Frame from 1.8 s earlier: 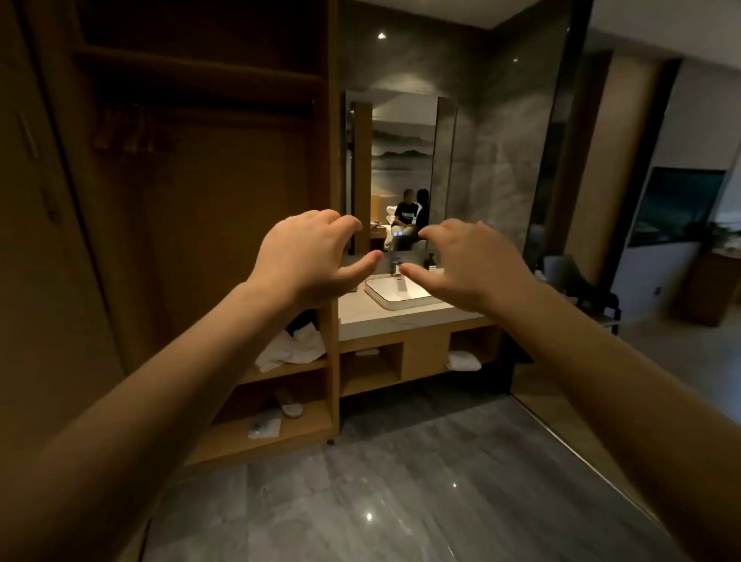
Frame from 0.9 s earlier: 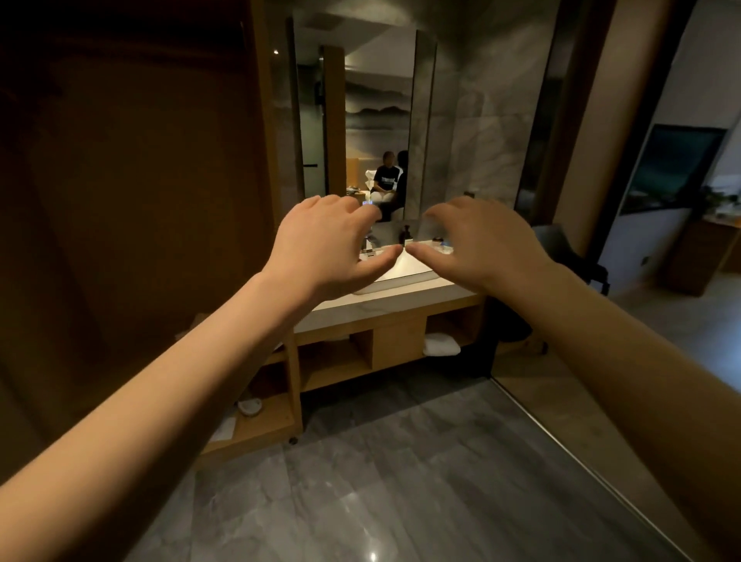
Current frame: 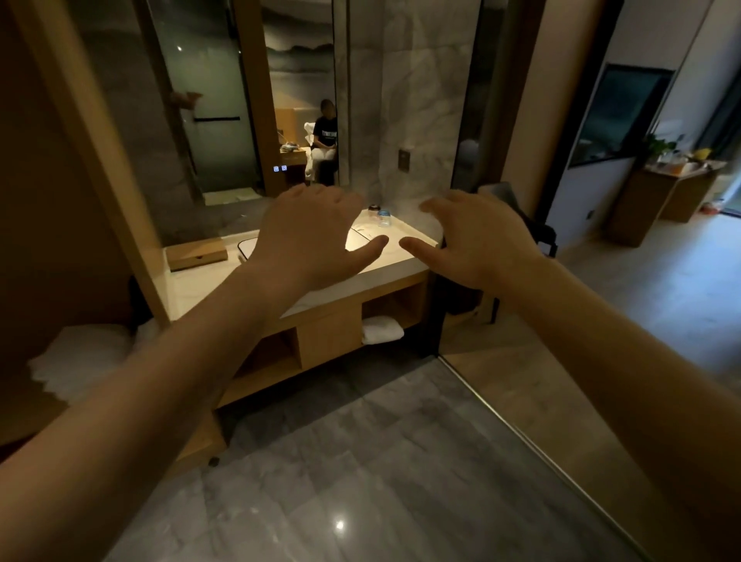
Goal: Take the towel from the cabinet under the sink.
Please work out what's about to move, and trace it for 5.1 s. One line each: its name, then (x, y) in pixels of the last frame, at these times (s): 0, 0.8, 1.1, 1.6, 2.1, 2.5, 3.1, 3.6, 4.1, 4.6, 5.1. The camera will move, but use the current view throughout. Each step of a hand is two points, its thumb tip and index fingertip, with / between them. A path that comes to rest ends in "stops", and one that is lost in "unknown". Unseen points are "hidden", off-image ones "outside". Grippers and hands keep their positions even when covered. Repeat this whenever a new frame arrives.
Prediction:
left hand: (387, 238)/(362, 205) (447, 184)/(429, 172) (444, 165)/(426, 159) (451, 156)/(435, 148) (438, 156)/(421, 148) (417, 148)/(401, 144) (412, 156)/(396, 154) (416, 177)/(401, 177) (413, 210)/(398, 211) (413, 243)/(398, 246) (407, 276)/(395, 277)
right hand: (399, 239)/(418, 202) (457, 186)/(467, 172) (450, 168)/(459, 158) (455, 157)/(458, 148) (441, 157)/(441, 151) (420, 148)/(419, 141) (415, 155)/(412, 149) (418, 179)/(412, 173) (416, 212)/(410, 208) (417, 247)/(414, 243) (411, 277)/(406, 271)

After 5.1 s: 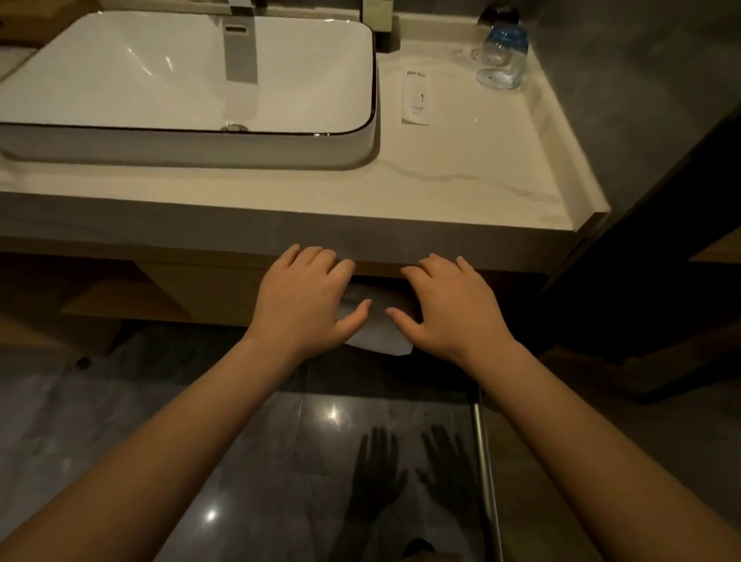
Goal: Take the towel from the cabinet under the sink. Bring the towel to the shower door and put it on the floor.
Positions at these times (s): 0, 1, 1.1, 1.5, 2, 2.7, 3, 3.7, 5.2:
white towel: (377, 322) (377, 322) (377, 322) (377, 322) (366, 324) (366, 336) (365, 341) (338, 338) hidden
left hand: (367, 299)/(345, 272) (360, 347)/(347, 328) (357, 348)/(345, 328) (344, 350)/(347, 322) (331, 341)/(345, 323) (343, 362)/(351, 332) (348, 367)/(352, 339) (326, 347)/(323, 315) unknown
right hand: (386, 306)/(403, 268) (379, 346)/(396, 338) (377, 349)/(394, 345) (372, 362)/(383, 341) (374, 372)/(380, 345) (382, 366)/(378, 341) (382, 371)/(378, 347) (351, 338)/(341, 313) unknown

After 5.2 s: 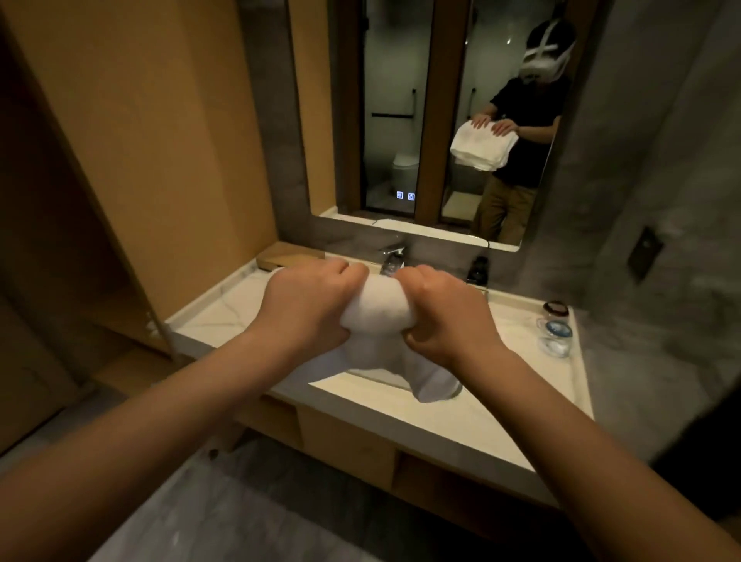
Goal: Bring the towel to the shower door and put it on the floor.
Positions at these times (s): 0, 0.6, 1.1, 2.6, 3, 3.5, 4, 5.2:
white towel: (377, 328) (251, 272) outside hidden hidden hidden hidden hidden
left hand: (338, 331)/(350, 285) (224, 272)/(227, 212) outside unknown
right hand: (401, 320)/(394, 282) (292, 253)/(281, 215) outside unknown

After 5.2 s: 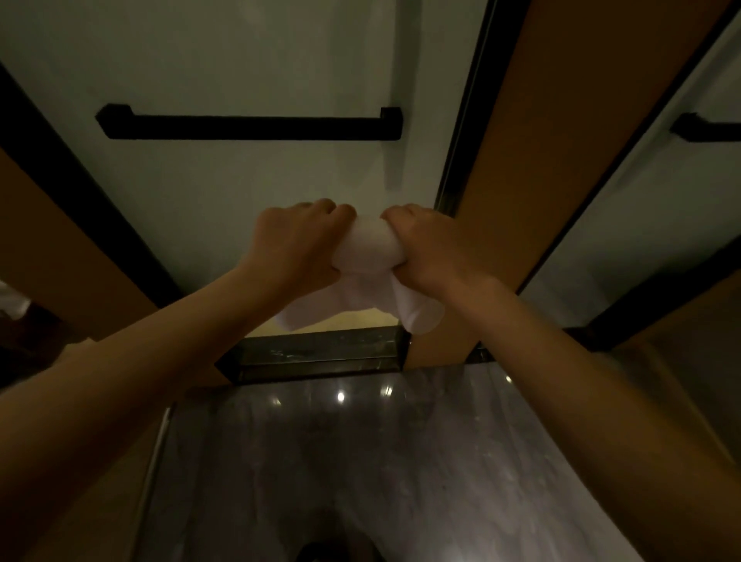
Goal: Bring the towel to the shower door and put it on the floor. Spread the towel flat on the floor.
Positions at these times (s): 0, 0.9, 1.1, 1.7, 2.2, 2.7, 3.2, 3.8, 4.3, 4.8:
white towel: (367, 269) (341, 325) (338, 340) (336, 362) (337, 393) (340, 411) (345, 425) (338, 431) stops
left hand: (342, 255)/(347, 208) (324, 324)/(326, 296) (323, 338)/(325, 311) (326, 362)/(327, 343) (328, 396)/(329, 374) (331, 416)/(333, 395) (342, 447)/(338, 421) (325, 426)/(321, 415) (345, 429)/(348, 410) (337, 421)/(339, 414)
right hand: (391, 258)/(384, 224) (358, 320)/(352, 303) (353, 334)/(347, 319) (348, 357)/(344, 346) (347, 391)/(343, 377) (350, 408)/(346, 397) (358, 448)/(352, 426) (351, 418)/(353, 414) (361, 423)/(360, 417) (358, 422)/(359, 412)

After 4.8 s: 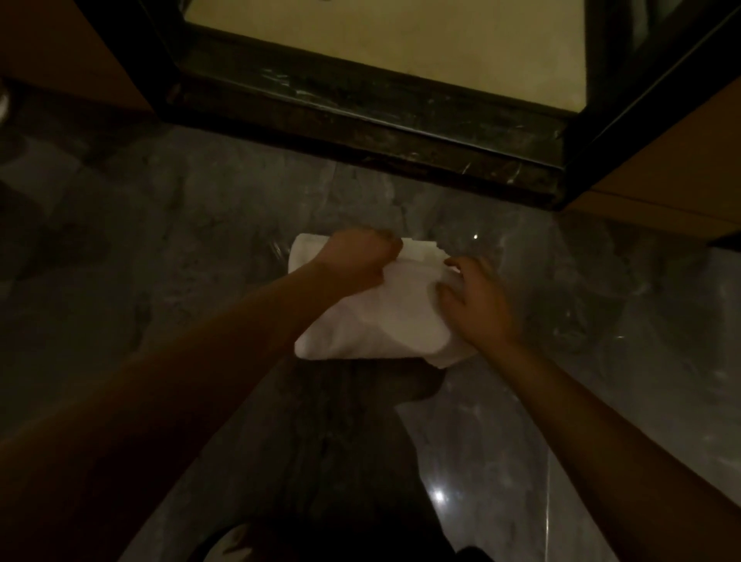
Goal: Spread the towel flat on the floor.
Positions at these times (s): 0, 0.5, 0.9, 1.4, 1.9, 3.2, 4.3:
white towel: (382, 301) (322, 251) (310, 256) (307, 257) (289, 245) (339, 236) (267, 228)
left hand: (382, 263)/(391, 248) (240, 207)/(242, 190) (297, 208)/(295, 180) (351, 235)/(362, 224) (288, 202)/(304, 191) (309, 199)/(323, 173) (172, 232)/(188, 218)
right hand: (439, 281)/(446, 260) (394, 271)/(423, 219) (386, 286)/(395, 244) (397, 284)/(398, 248) (355, 203)/(370, 193) (437, 236)/(456, 204) (346, 253)/(333, 250)

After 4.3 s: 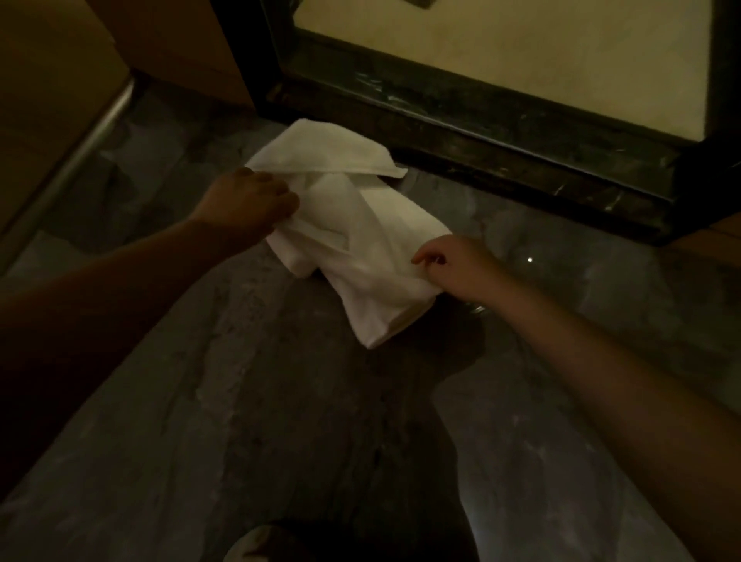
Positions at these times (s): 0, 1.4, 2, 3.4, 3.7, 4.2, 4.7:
white towel: (351, 229) (369, 241) (359, 282) (441, 281) (440, 283) (438, 285) (449, 285)
left hand: (263, 223)/(279, 211) (255, 230)/(255, 189) (380, 218)/(383, 214) (337, 201)/(339, 178) (411, 198)/(428, 187) (399, 216)/(406, 197) (345, 187)/(350, 164)
right hand: (426, 264)/(412, 259) (462, 314)/(467, 310) (427, 277)/(449, 259) (620, 337)/(630, 317) (565, 262)/(558, 239) (524, 239)/(520, 231) (582, 255)/(589, 245)

